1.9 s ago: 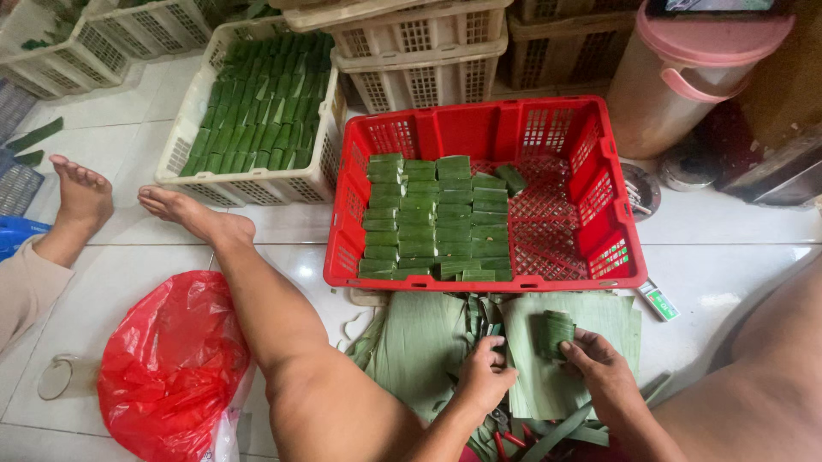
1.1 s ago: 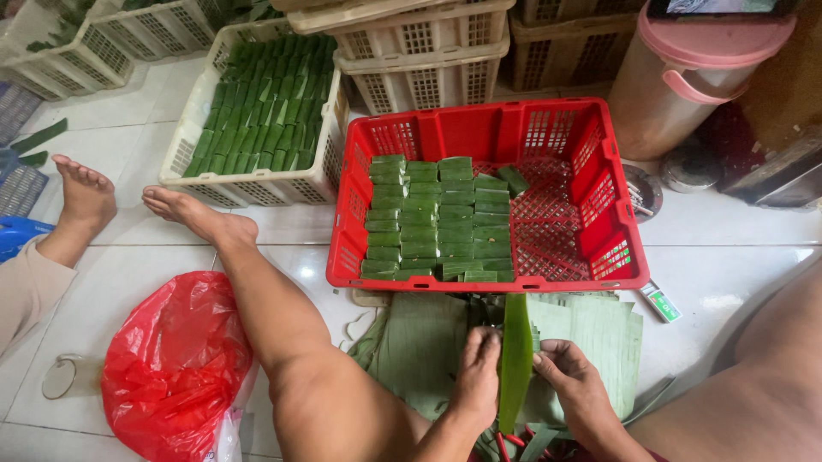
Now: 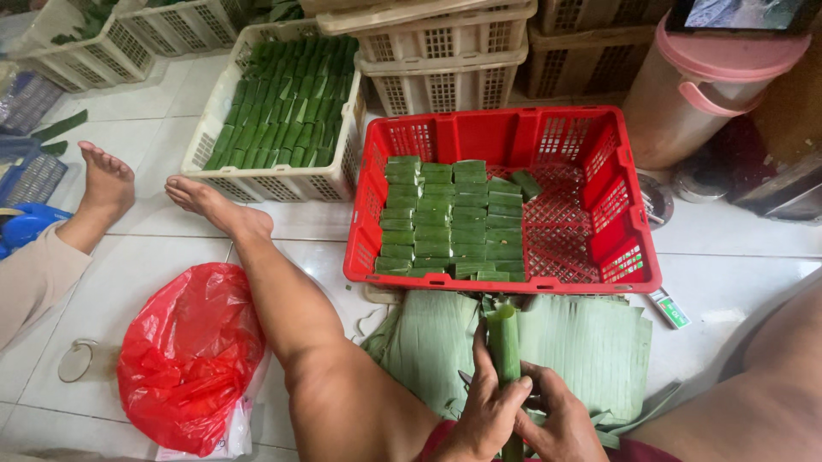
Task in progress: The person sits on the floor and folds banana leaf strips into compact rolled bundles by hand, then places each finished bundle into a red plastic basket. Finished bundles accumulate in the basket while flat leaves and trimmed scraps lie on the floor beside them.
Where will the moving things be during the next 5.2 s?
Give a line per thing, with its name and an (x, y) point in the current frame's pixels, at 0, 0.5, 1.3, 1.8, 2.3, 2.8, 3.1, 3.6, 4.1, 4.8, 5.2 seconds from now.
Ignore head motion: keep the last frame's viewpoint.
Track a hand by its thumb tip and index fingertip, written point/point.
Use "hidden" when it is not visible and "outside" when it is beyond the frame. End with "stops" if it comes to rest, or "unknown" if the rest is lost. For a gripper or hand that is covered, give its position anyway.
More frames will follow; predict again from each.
banana leaf wrapper sheet: (506, 366) (508, 372) (503, 419) (488, 440) (491, 439) (500, 446) (493, 436) (434, 411) (431, 418) outside outside
teal and black stapler: (489, 337) (489, 337) (489, 337) (489, 337) (489, 337) (489, 337) (489, 337) (486, 344) (483, 349) (533, 453) outside
left hand: (520, 383)/(488, 321) (506, 383)/(499, 339) (492, 383)/(493, 392) (472, 404)/(472, 397) (466, 394)/(473, 387) (491, 411)/(481, 407) (480, 379)/(493, 388) (410, 357)/(441, 368) (429, 369)/(449, 381) (500, 415)/(500, 423) (510, 446)/(505, 436)
right hand: (510, 409)/(523, 363) (527, 400)/(526, 375) (507, 388)/(500, 382) (510, 409)/(503, 390) (505, 406)/(499, 392) (511, 406)/(511, 394) (509, 390)/(505, 386) (477, 339)/(498, 323) (488, 355)/(487, 344) outside/(525, 405) outside/(522, 427)

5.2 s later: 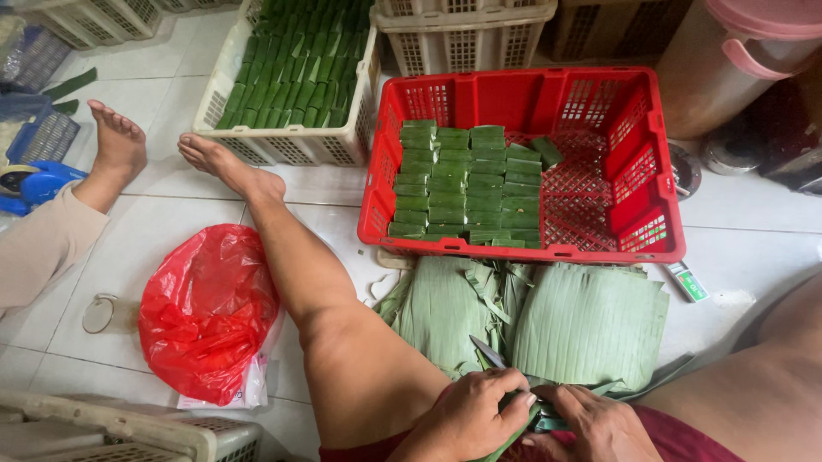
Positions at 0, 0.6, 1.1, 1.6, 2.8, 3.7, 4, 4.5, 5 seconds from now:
banana leaf wrapper sheet: (511, 434) (493, 428) (515, 356) (536, 416) (526, 433) (525, 426) (510, 414) (503, 426) (502, 437)
teal and black stapler: (550, 420) (568, 394) (586, 402) (579, 397) (569, 432) (572, 401) (578, 394) (551, 416) (538, 424)
left hand: (529, 399)/(523, 389) (515, 379)/(520, 393) (529, 381)/(516, 337) (531, 398)/(532, 388) (502, 411)/(508, 408) (520, 380)/(524, 391) (507, 356)/(521, 370) (510, 377)/(515, 388) (514, 394)/(515, 395)
right hand: (543, 436)/(538, 384) (546, 405)/(540, 360) (560, 405)/(558, 366) (555, 405)/(555, 382) (546, 437)/(543, 422) (544, 391)/(547, 388) (569, 368)/(560, 372) (537, 431)/(541, 372) (527, 441)/(532, 381)

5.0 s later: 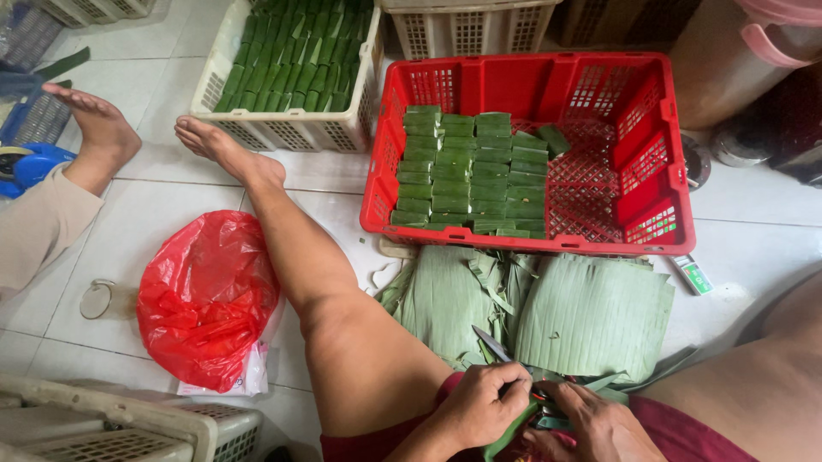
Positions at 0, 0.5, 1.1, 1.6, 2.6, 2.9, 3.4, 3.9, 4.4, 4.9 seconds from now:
banana leaf wrapper sheet: (511, 430) (511, 436) (395, 357) hidden hidden hidden hidden hidden hidden hidden
teal and black stapler: (550, 418) (548, 414) (579, 371) (552, 364) (506, 302) (515, 306) (545, 322) (535, 326) (523, 298) hidden
narrow banana leaf strips: hidden hidden hidden hidden (487, 308) (490, 311) (516, 316) (505, 308) (472, 279) (479, 255)
left hand: (524, 386)/(524, 387) (531, 394)/(528, 391) (376, 324)/(403, 316) (369, 312)/(376, 299) (463, 282)/(466, 289) (474, 287)/(480, 298) (451, 281)/(450, 261) (477, 291)/(481, 300) (467, 266)/(468, 268) (472, 259)/(462, 271)
right hand: (535, 434)/(541, 374) (537, 432)/(541, 380) (558, 377)/(569, 351) (546, 370)/(542, 346) (483, 303)/(492, 292) (490, 304)/(498, 293) (521, 319)/(509, 304) (508, 326)/(510, 313) (500, 297)/(504, 292) (521, 116)/(536, 107)

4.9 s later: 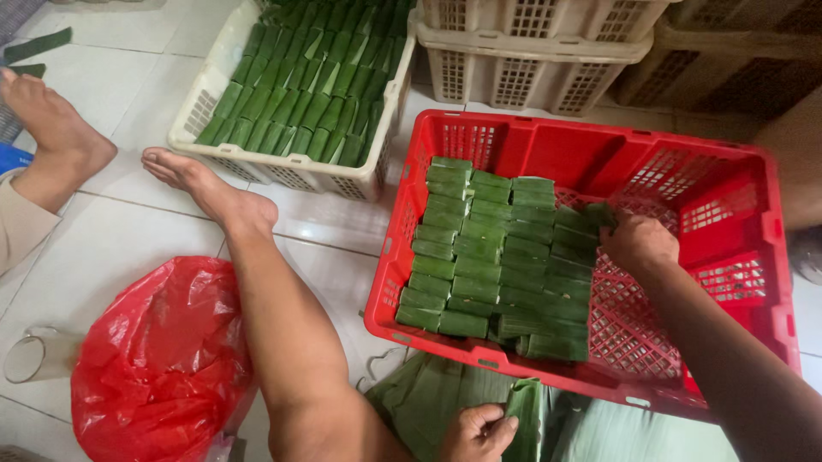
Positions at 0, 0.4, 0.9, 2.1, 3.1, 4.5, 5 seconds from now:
narrow banana leaf strips: (524, 417) (521, 433) outside outside outside hidden hidden
small folded banana leaf packet: (600, 217) (623, 219) outside outside outside hidden hidden
banana leaf wrapper sheet: (636, 434) (636, 434) (636, 434) (636, 434) (615, 451) outside outside
left hand: (514, 421)/(500, 437) (515, 424)/(505, 437) outside outside outside outside outside
right hand: (595, 227)/(615, 215) (609, 235)/(645, 199) outside outside outside outside outside

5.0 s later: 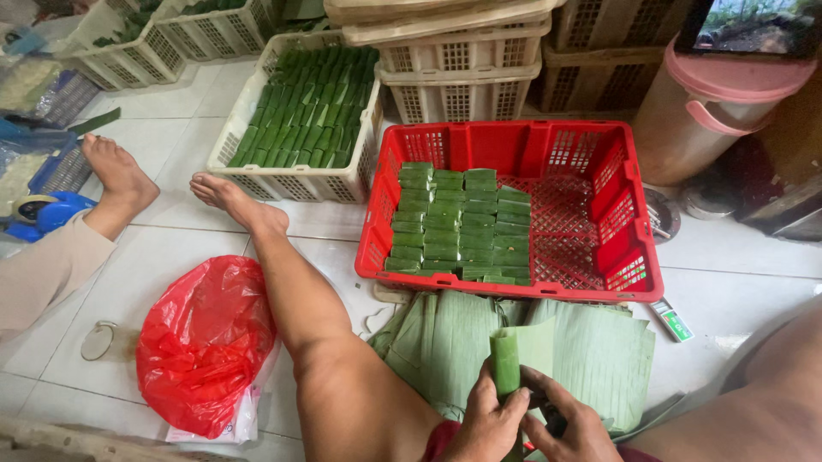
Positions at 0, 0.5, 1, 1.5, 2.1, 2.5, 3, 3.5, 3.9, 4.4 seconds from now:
teal and black stapler: (550, 417) (552, 413) (552, 416) (546, 424) (542, 424) (539, 423) (538, 438) (538, 452) outside (524, 452)
banana leaf wrapper sheet: (511, 372) (511, 390) (501, 412) (488, 420) (496, 431) (494, 441) (503, 441) (504, 442) (480, 442) outside
left hand: (523, 392)/(515, 358) (511, 400)/(499, 361) (505, 415)/(505, 377) (503, 426)/(504, 382) (484, 388)/(494, 385) (486, 399)/(487, 391) (493, 400)/(498, 398) (501, 394)/(504, 395) (486, 388)/(499, 405) (497, 424)/(491, 424)
right hand: (527, 420)/(526, 371) (524, 410)/(526, 386) (529, 406)/(529, 407) (548, 396)/(529, 393) (516, 389)/(515, 399) (515, 416)/(520, 400) (525, 417)/(516, 410) (524, 405)/(524, 402) (530, 437)/(526, 418) outside/(512, 423)

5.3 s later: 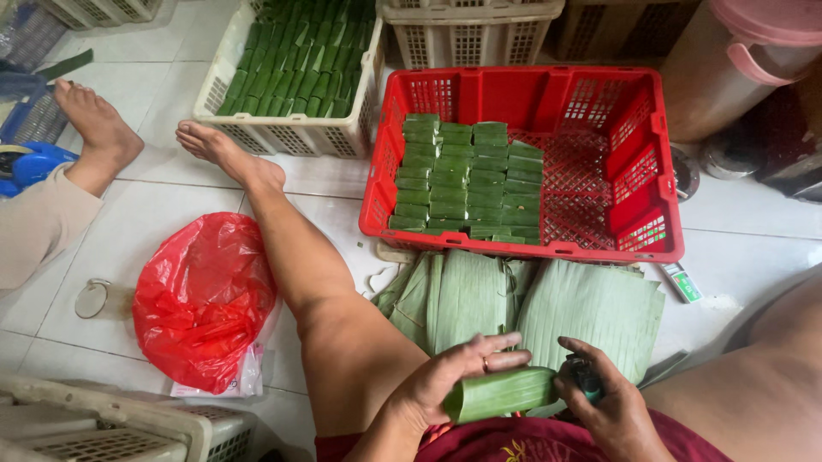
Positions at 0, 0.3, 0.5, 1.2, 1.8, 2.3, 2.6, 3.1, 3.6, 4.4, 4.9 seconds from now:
teal and black stapler: (583, 379) (581, 405) (591, 416) hidden hidden hidden (577, 403) (539, 420) (532, 422) (544, 397) (563, 387)
banana leaf wrapper sheet: (501, 394) (520, 353) (537, 401) (520, 435) (522, 432) (525, 433) (523, 415) (497, 431) (493, 446) hidden hidden
left hand: (478, 339)/(517, 343) (535, 390)/(516, 347) (542, 412)/(532, 356) (511, 403)/(515, 394) (522, 426)/(503, 390) (525, 396)/(516, 397) (508, 373)/(526, 380) (505, 387)/(505, 393) (513, 396)/(515, 392) outside (468, 289)/(442, 274)
right hand: (557, 385)/(563, 342) (557, 411)/(558, 376) (565, 414)/(565, 395) (541, 410)/(537, 391) (536, 420)/(534, 409) (542, 403)/(540, 396) (556, 379)/(551, 375) (523, 438)/(526, 379) (521, 437)/(522, 389) (528, 405)/(529, 377) (561, 358)/(544, 342)

